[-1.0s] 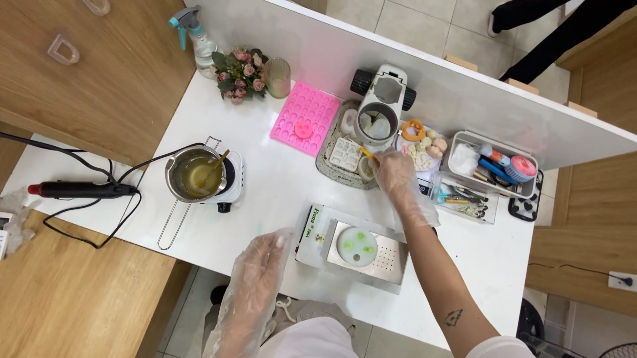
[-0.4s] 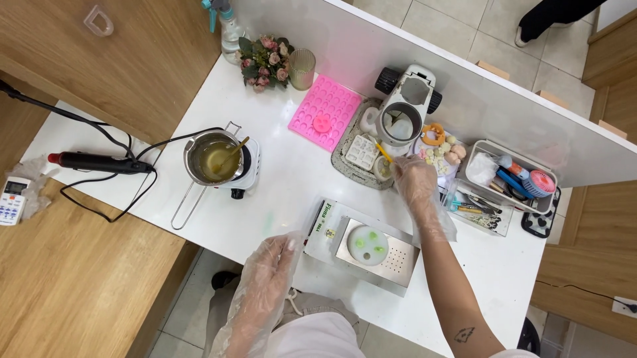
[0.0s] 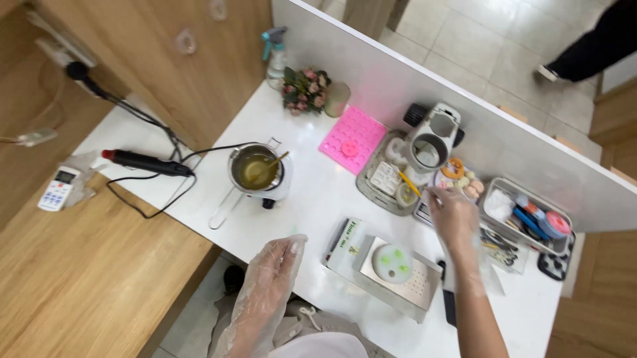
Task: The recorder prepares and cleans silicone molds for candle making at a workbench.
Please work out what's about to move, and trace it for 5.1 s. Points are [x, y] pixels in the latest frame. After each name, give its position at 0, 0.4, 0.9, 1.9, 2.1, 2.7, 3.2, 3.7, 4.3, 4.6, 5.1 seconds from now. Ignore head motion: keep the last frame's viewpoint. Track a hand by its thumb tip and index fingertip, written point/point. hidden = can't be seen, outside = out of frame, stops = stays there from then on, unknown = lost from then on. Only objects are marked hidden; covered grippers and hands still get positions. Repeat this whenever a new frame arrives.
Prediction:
grey star-shaped silicone mold: hidden outside outside outside outside [165, 142] [265, 195] [305, 219] [317, 225] [316, 229] [318, 237]
round white mold with green spots: [393, 264] [393, 264] [393, 264] [393, 264] [393, 264] [393, 264] [393, 264] [393, 264] [381, 245] stops
left hand: [298, 240]/[303, 240] [216, 249]/[230, 245] [117, 204]/[147, 206] [197, 209]/[207, 213] [141, 176]/[173, 168] [149, 163]/[178, 146] [256, 189]/[273, 190] [301, 211]/[303, 209] [313, 217]/[311, 216] [315, 221]/[314, 224] [314, 231]/[315, 229]
right hand: [432, 194]/[433, 190] [395, 137]/[401, 122] [15, 71]/outside [108, 10]/outside [140, 17]/outside [239, 176]/[203, 157] [282, 292]/[285, 268] [405, 301]/[408, 322] [359, 264]/[391, 260] [358, 258]/[389, 258] [356, 257]/[388, 257]

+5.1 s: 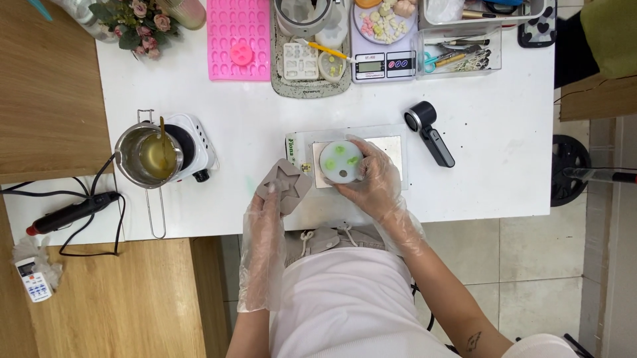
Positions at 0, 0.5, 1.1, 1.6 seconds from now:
grey star-shaped silicone mold: [285, 186] [280, 182] [309, 180] [323, 171]
round white mold with green spots: [341, 161] [356, 162] [369, 161] [369, 161]
left hand: [274, 187]/[279, 178] [269, 183]/[273, 176] [295, 177]/[299, 173] [316, 174]/[303, 154]
right hand: [331, 181]/[359, 165] [345, 183]/[375, 171] [367, 188]/[401, 173] [360, 183]/[393, 168]

